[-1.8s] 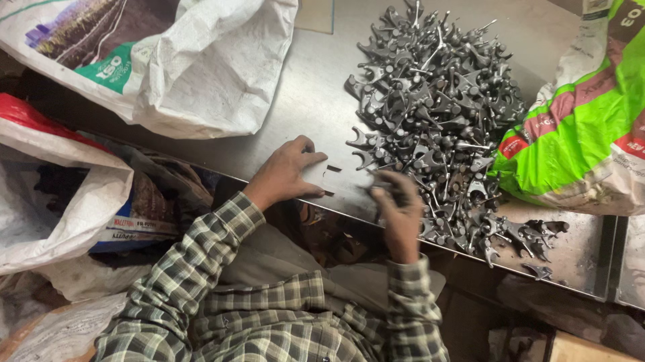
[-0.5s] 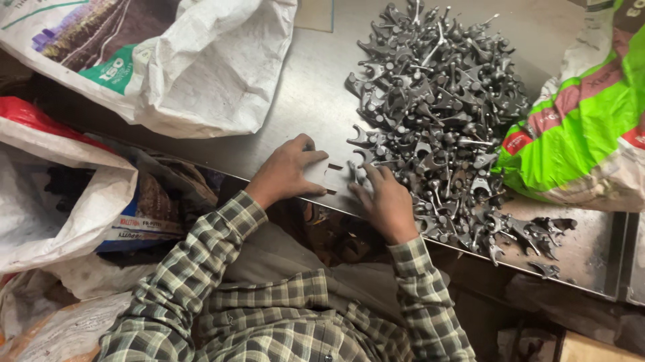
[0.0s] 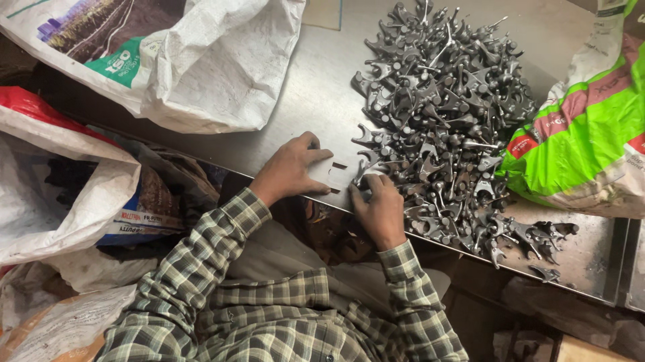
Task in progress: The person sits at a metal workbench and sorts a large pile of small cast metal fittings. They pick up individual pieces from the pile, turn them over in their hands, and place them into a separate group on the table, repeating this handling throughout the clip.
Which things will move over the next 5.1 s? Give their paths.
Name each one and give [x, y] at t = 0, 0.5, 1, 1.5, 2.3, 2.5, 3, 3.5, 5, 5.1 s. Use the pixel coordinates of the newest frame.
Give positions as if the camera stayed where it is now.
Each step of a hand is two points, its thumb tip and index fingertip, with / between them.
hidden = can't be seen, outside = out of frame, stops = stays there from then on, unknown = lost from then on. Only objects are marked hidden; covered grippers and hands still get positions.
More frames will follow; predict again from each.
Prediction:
grey metal fork fitting: hidden hidden hidden hidden [385, 172] [361, 184] [362, 181] [391, 182] hidden hidden
grey metal fork fitting: [373, 158] [373, 158] [373, 158] [373, 158] [373, 158] [373, 158] [373, 158] [373, 158] [357, 177] [374, 174]
right hand: [353, 186]/[366, 181] [358, 190]/[366, 176] [355, 186]/[359, 169] [408, 173]/[406, 159] [391, 168]/[391, 164] [361, 190]/[363, 181] [378, 194]/[369, 171] [386, 186]/[389, 179] [364, 186]/[366, 172] [375, 179]/[375, 167]

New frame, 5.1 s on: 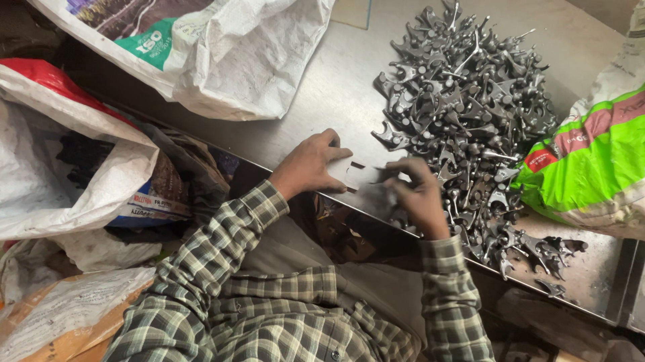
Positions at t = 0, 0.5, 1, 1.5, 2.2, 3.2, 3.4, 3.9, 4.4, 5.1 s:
grey metal fork fitting: [386, 135] [384, 144] [375, 179] [369, 180] hidden hidden hidden hidden hidden hidden
grey metal fork fitting: hidden hidden hidden hidden [441, 178] [376, 180] [375, 180] [371, 178] hidden hidden
right hand: [386, 181]/[387, 169] [380, 148]/[391, 140] [378, 186]/[381, 174] [377, 187]/[377, 178] [445, 156]/[450, 150] [376, 187]/[381, 178] [375, 188]/[378, 179] [373, 188]/[375, 175] [339, 120]/[368, 35] [419, 219]/[441, 201]

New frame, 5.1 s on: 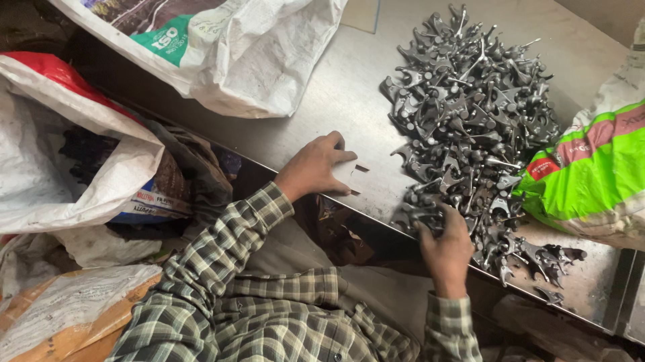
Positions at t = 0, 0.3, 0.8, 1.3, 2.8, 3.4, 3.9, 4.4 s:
grey metal fork fitting: hidden [395, 207] [392, 206] [387, 189] hidden hidden hidden hidden
grey metal fork fitting: hidden hidden hidden hidden [394, 159] [424, 172] [378, 183] [375, 184]
right hand: [419, 223]/[442, 206] [411, 173]/[428, 161] [398, 213]/[385, 204] [384, 196]/[390, 182] [385, 156]/[403, 149] [408, 177]/[419, 158] [379, 192]/[386, 176] [377, 190]/[383, 177]

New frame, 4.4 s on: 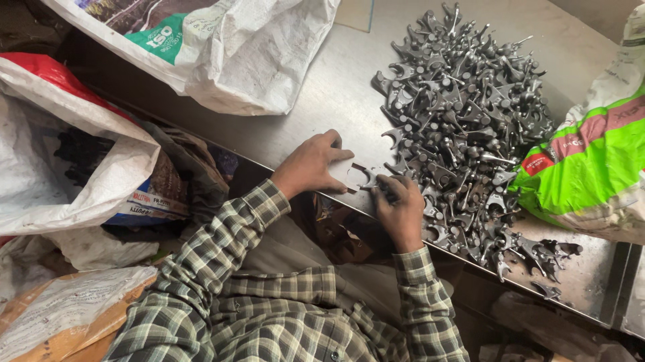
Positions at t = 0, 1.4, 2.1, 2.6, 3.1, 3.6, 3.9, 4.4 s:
grey metal fork fitting: [372, 182] [350, 108] [268, 135] stops
grey metal fork fitting: hidden [397, 175] [368, 187] [394, 191] hidden hidden hidden hidden
grey metal fork fitting: hidden hidden hidden hidden [410, 196] [402, 190] [379, 185] [369, 181]
left hand: [344, 191]/[352, 157] [352, 145]/[361, 119] [328, 194]/[330, 154] [338, 192]/[346, 158] [341, 191]/[351, 157] stops
right hand: [375, 189]/[380, 176] [397, 178]/[409, 167] [370, 196]/[377, 183] [385, 197]/[388, 185] [414, 150]/[419, 135] [399, 193]/[409, 180] [380, 194]/[388, 180] [370, 190]/[376, 179]

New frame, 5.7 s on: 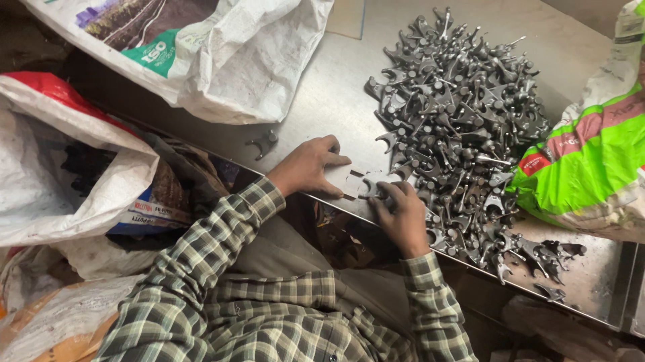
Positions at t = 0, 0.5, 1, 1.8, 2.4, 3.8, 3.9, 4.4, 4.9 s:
grey metal fork fitting: hidden hidden [408, 173] [376, 185] [367, 182] hidden hidden hidden hidden
right hand: [374, 201]/[382, 183] [368, 195]/[374, 181] [415, 184]/[421, 172] [379, 196]/[383, 182] [370, 197]/[374, 177] [376, 192]/[384, 182] [375, 193]/[382, 182] [371, 193]/[379, 180] [396, 167]/[397, 161]

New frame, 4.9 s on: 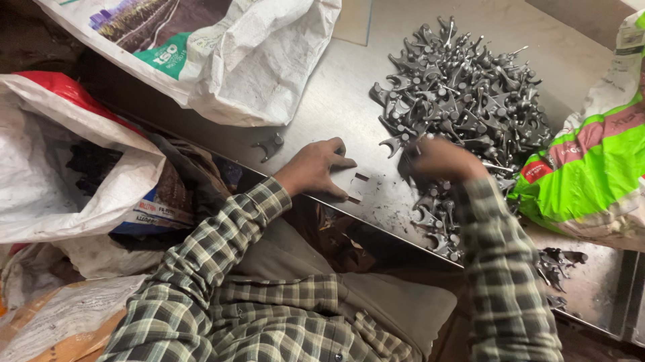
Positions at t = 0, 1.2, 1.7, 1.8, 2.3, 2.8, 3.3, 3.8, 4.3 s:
grey metal fork fitting: hidden [423, 183] [392, 189] [390, 188] [375, 192] hidden hidden hidden hidden
grey metal fork fitting: hidden hidden hidden hidden hidden hidden [429, 195] [393, 190] [378, 191]
right hand: [399, 172]/[400, 166] [421, 174]/[427, 175] [405, 192]/[401, 177] [401, 194]/[392, 177] [378, 200]/[384, 187] [429, 197]/[430, 188] [416, 198]/[438, 190] [396, 195]/[400, 189] [379, 201]/[388, 188]

